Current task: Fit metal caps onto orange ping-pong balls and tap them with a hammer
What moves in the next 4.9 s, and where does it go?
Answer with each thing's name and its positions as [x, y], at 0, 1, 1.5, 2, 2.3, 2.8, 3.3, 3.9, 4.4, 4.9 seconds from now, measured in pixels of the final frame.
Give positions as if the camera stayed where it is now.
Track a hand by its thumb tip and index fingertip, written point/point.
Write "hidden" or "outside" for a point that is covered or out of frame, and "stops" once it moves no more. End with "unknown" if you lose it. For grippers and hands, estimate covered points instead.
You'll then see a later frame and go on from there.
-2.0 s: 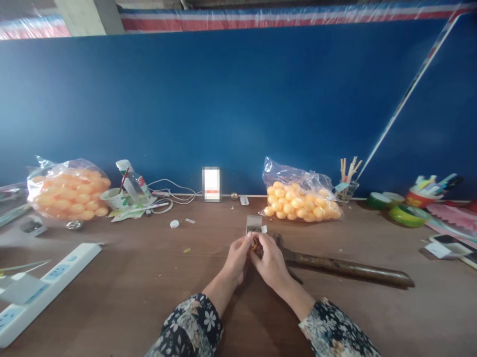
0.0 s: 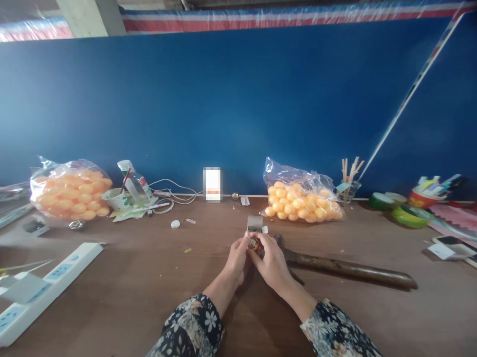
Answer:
left hand: [249, 234]/[258, 241] [251, 234]/[259, 241] [253, 235]/[259, 234] [253, 236]/[252, 230] [252, 236]/[252, 231] [250, 235]/[250, 235] [251, 236]/[252, 229] [250, 235]/[251, 229] [251, 235]/[250, 231] [251, 234]/[253, 233]

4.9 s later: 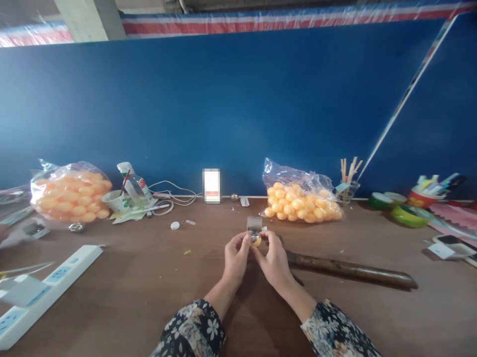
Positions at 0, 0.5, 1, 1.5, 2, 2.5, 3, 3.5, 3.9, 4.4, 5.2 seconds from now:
left hand: [250, 235]/[252, 234] [260, 244]/[255, 232] [259, 243]/[255, 232] [257, 241]/[255, 231] [262, 244]/[255, 232] [259, 243]/[255, 233] [257, 242]/[253, 231] stops

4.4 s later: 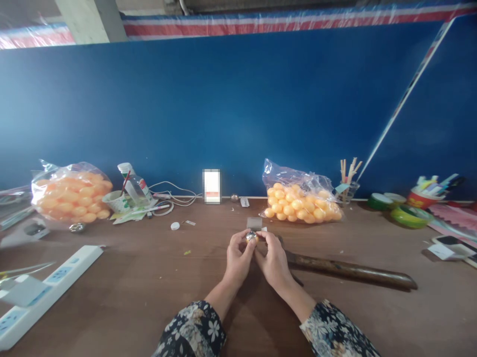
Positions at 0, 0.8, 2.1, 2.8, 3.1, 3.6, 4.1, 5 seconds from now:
left hand: [255, 241]/[250, 232] [257, 241]/[251, 232] [254, 239]/[250, 229] [248, 235]/[250, 230] [243, 234]/[250, 234] stops

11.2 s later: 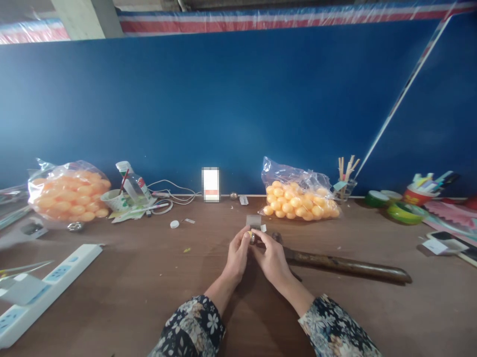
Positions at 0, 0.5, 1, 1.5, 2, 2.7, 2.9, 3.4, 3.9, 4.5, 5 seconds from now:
right hand: [253, 244]/[250, 231] [269, 229]/[266, 222] [273, 219]/[272, 224] [276, 218]/[275, 223] [266, 231]/[265, 233] [263, 237]/[258, 238] [263, 238]/[258, 240] [264, 235]/[261, 237] stops

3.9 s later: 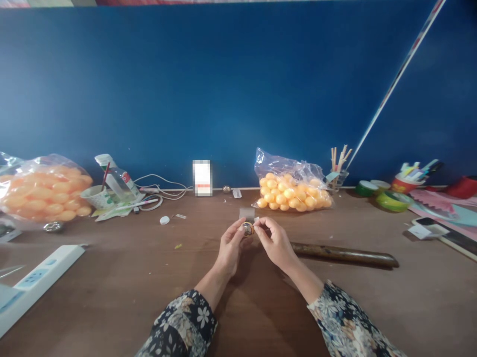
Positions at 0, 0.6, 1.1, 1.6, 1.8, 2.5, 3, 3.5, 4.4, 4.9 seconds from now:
orange ping-pong ball with metal cap: [247, 229] [249, 228] [248, 229] [248, 228] [248, 228] [247, 229] [247, 230] [245, 229] [232, 225] [230, 226]
left hand: [245, 227]/[245, 220] [246, 229]/[246, 222] [244, 228]/[243, 219] [250, 232]/[245, 218] [250, 232]/[246, 219] [250, 231]/[247, 221] [251, 232]/[247, 221] [248, 229]/[246, 222] [235, 222]/[231, 220] [235, 223]/[229, 218]
right hand: [257, 227]/[255, 230] [258, 227]/[255, 228] [259, 226]/[257, 229] [257, 227]/[257, 230] [257, 227]/[256, 230] [257, 227]/[256, 230] [257, 229]/[255, 230] [256, 231]/[254, 233] [268, 214]/[266, 219] [249, 222]/[245, 228]

